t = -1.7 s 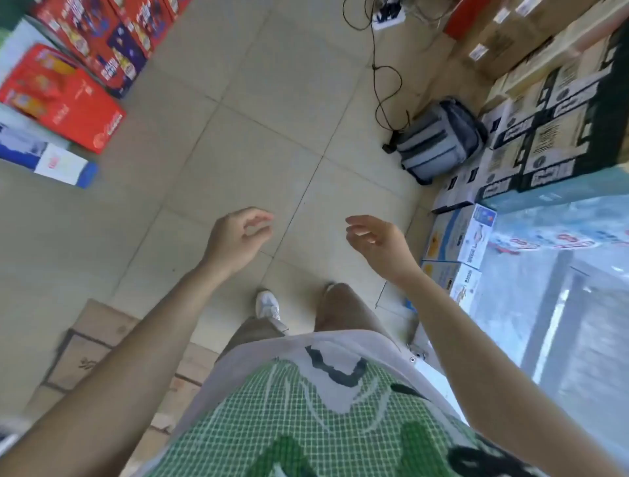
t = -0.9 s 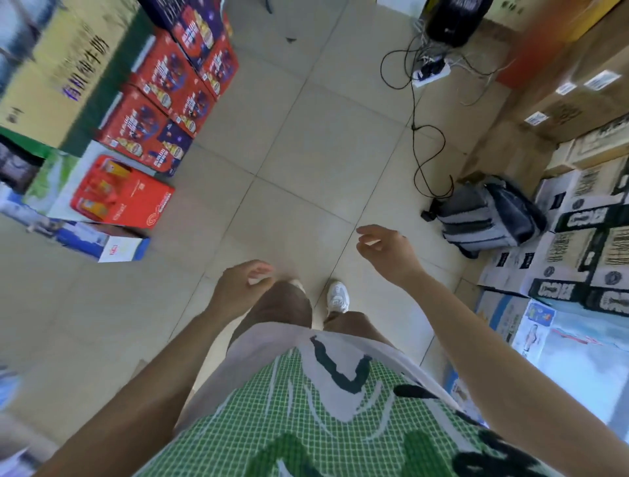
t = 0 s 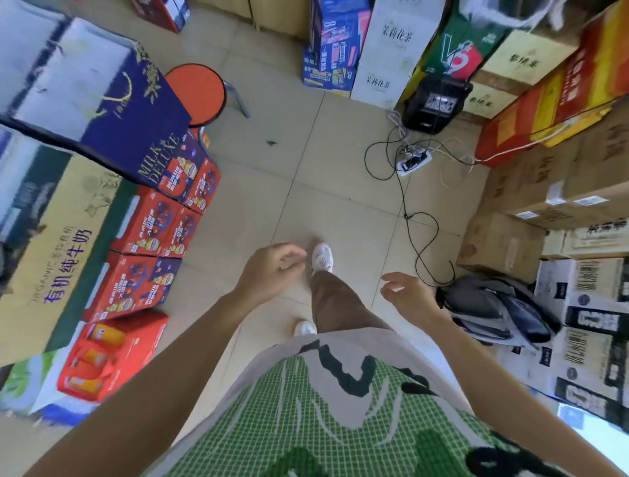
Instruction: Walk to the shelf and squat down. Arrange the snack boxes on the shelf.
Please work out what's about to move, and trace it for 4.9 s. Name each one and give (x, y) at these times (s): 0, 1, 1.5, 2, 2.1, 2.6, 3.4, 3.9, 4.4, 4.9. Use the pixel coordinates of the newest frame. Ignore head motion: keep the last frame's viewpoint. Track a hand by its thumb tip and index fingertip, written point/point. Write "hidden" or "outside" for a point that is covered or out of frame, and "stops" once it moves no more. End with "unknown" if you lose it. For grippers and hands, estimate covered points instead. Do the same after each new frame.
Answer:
left hand: (301, 265)/(305, 257) outside/(218, 3) outside outside outside outside outside outside outside outside
right hand: (385, 288)/(382, 279) (305, 21)/(300, 19) outside outside outside outside outside outside outside outside

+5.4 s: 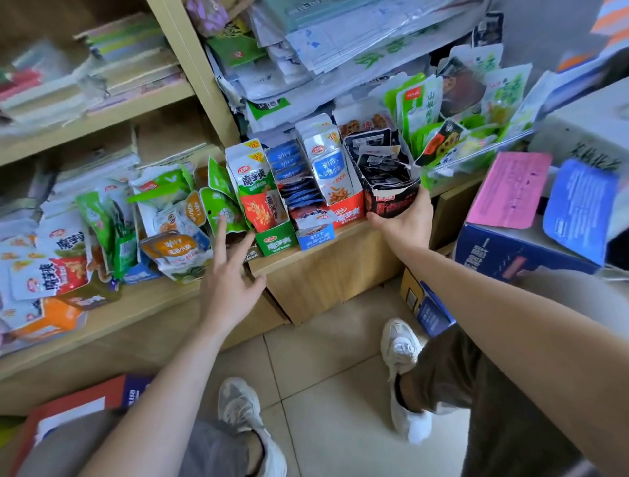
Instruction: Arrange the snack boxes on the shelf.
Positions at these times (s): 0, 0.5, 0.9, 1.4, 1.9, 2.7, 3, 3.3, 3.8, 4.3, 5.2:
black lotus-root snack box: (381, 165) (390, 171) (389, 139) (280, 145) (239, 143) (240, 139) (260, 132) (318, 128) (397, 114) (385, 113) (322, 123)
brown snack box with green packets: (222, 202) (222, 202) (222, 202) (222, 202) (222, 202) (222, 202) (222, 202) (222, 202) (222, 202) (221, 210) (222, 214)
green-white snack box with orange packets: (172, 224) (172, 224) (172, 224) (178, 226) (183, 225) (170, 228) (155, 228) stops
left hand: (264, 274)/(254, 230) (241, 271)/(230, 238) (209, 281)/(190, 261) (212, 280)/(159, 267) (210, 297)/(174, 273) (177, 265)/(158, 267) (207, 271)/(188, 261) (257, 268)/(249, 245) (304, 260)/(297, 234) (273, 271)/(255, 248) (243, 250)/(200, 242)
right hand: (367, 212)/(409, 187) (376, 214)/(423, 189) (373, 193)/(429, 156) (288, 203)/(329, 160) (250, 209)/(282, 171) (248, 198)/(282, 170) (270, 190)/(302, 162) (321, 172)/(355, 153) (396, 166)/(436, 145) (391, 170)/(427, 148) (334, 175)/(365, 155)

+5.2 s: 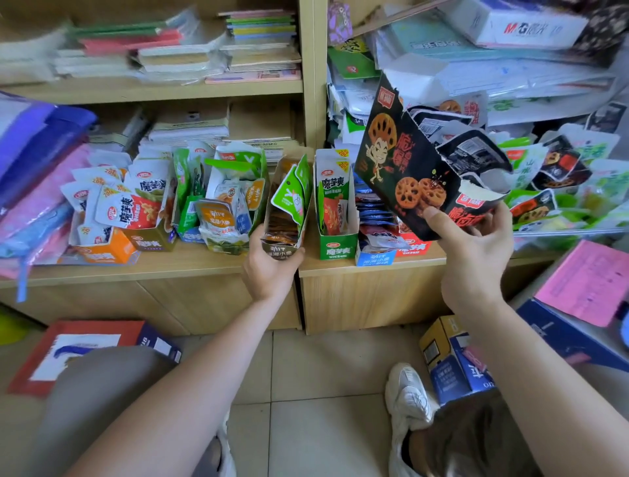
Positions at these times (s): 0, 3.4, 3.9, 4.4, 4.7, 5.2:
black lotus-root snack box: (432, 157) hidden (281, 213) stops
brown snack box with green packets: (287, 207) (345, 168) (478, 172) (498, 226) (477, 220) (476, 222)
red konjac snack box: (413, 243) (425, 208) (568, 182) (600, 197) (593, 195) (571, 190)
blue snack box: (374, 226) (374, 226) (374, 226) (374, 226) (374, 226) (408, 215)
left hand: (301, 247)/(265, 226) (332, 252)/(286, 207) (436, 252)/(392, 210) (471, 268)/(424, 240) (460, 267)/(416, 244) (396, 264)/(361, 240)
right hand: (432, 209)/(463, 199) (408, 244)/(441, 235) (537, 224)/(583, 219) (570, 232)/(605, 230) (565, 231)/(600, 230) (550, 226)/(581, 225)

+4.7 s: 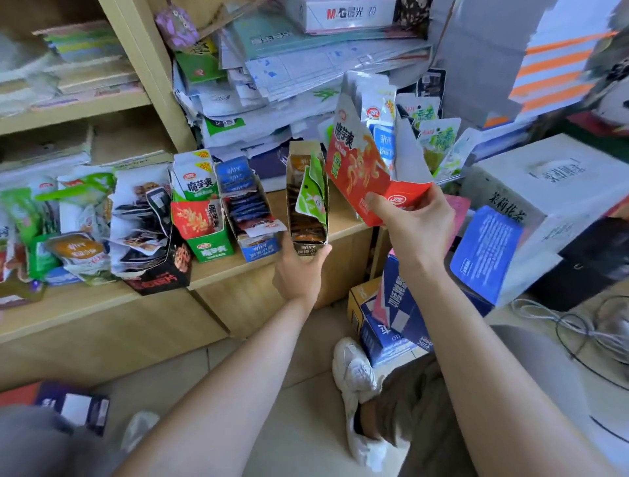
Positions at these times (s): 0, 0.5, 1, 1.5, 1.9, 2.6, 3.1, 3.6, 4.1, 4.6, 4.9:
brown snack box with green packets: (308, 199) (303, 201) (306, 198) (321, 196) (322, 191) (314, 185) stops
red konjac snack box: (378, 157) (360, 157) (384, 126) (371, 129) (353, 133) (287, 158) (278, 153) (255, 153) (230, 144) (94, 219) (20, 318)
green konjac snack box: (200, 207) (200, 207) (200, 207) (200, 207) (200, 207) (202, 201) (218, 196) (208, 216) (111, 195) outside outside
blue snack box: (247, 208) (246, 208) (268, 206) (282, 202) (288, 192) (275, 208) stops
left hand: (329, 242)/(293, 230) (274, 254)/(239, 239) (267, 255)/(256, 244) (320, 248)/(277, 225) (324, 229)/(282, 214) (249, 225)/(190, 231) (238, 234)/(199, 227) (227, 254)/(189, 245) (143, 244)/(98, 238) outside outside
right hand: (369, 193)/(399, 185) (354, 192)/(385, 184) (374, 159)/(407, 152) (364, 163)/(395, 156) (347, 169)/(380, 158) (289, 197)/(317, 181) (277, 189)/(311, 173) (258, 190)/(293, 173) (231, 176)/(264, 164) (115, 272)/(149, 236) (49, 380)/(81, 337)

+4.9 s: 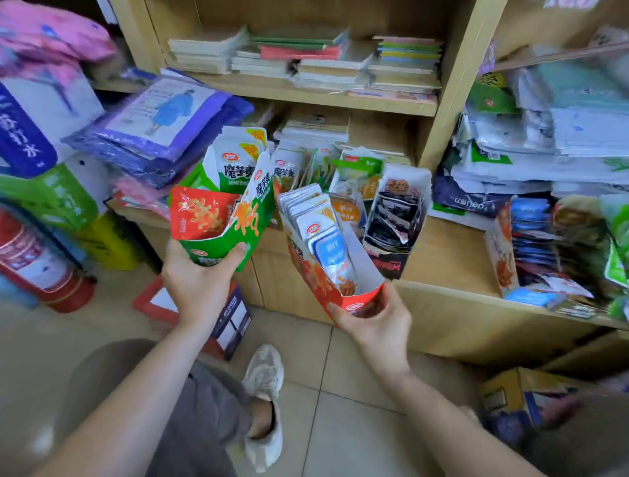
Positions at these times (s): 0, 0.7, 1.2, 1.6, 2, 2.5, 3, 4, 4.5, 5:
black lotus-root snack box: (396, 221) (442, 216) (448, 216) (477, 222) (461, 218) (461, 218) (461, 218) (461, 218) (453, 214) (455, 220)
red konjac snack box: (329, 251) (418, 265) (411, 235) (447, 231) (439, 245) (364, 228) (351, 216) stops
green konjac snack box: (224, 200) (247, 225) (278, 213) (307, 221) (325, 222) (262, 227) (241, 222) (278, 230) (292, 225) (290, 223)
green-white snack box with orange packets: (352, 192) (352, 192) (352, 192) (352, 192) (352, 192) (352, 192) (378, 189) (386, 195) stops
left hand: (244, 244)/(205, 226) (262, 268)/(230, 258) (294, 256)/(263, 250) (320, 264)/(291, 256) (333, 266)/(306, 255) (280, 267)/(249, 255) (263, 262)/(230, 250) (291, 271)/(261, 260) (308, 267)/(276, 259) (306, 265)/(275, 258)
right hand: (329, 306)/(356, 287) (399, 302)/(429, 306) (389, 275)/(417, 274) (425, 263)/(455, 267) (418, 286)/(450, 282) (354, 269)/(380, 265) (343, 254)/(368, 249) (328, 255)/(359, 245) (463, 244)/(482, 225) (459, 241)/(463, 234)

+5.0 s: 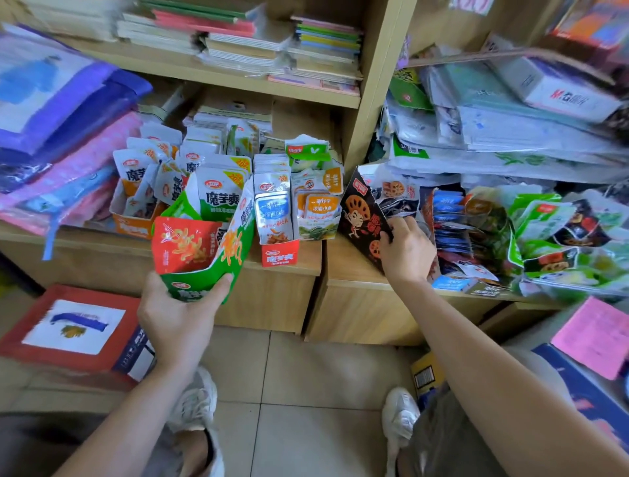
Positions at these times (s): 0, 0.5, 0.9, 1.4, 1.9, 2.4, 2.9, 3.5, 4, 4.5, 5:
black lotus-root snack box: (383, 214) (383, 220) (378, 222) (372, 217) (414, 225) (412, 234) stops
red konjac snack box: (275, 211) (275, 211) (275, 211) (275, 211) (275, 211) (275, 211) (275, 211) (275, 211) (301, 217) (316, 218) (317, 214)
green konjac snack box: (204, 231) (207, 235) (206, 236) (209, 235) (207, 236) (206, 228) (199, 230) (192, 222) (199, 222) (272, 211) (279, 208)
green-white snack box with orange packets: (316, 190) (316, 190) (316, 190) (316, 190) (316, 190) (315, 190) (331, 197) (360, 211) stops
left hand: (229, 278)/(188, 274) (227, 281)/(185, 274) (229, 278)/(195, 280) (230, 279)/(196, 274) (228, 284)/(189, 270) (230, 275)/(191, 266) (222, 275)/(184, 265) (216, 271)/(175, 259) (219, 273)/(181, 253) (287, 255)/(256, 233) (231, 234)/(238, 202)
right hand: (389, 236)/(391, 229) (385, 251)/(401, 231) (364, 277)/(379, 255) (352, 254)/(406, 225) (373, 253)/(430, 229) (293, 232)/(339, 212) (323, 231)/(349, 219) (315, 245)/(332, 218) (297, 262)/(305, 261) (314, 260)/(311, 252) (295, 277)/(289, 233)

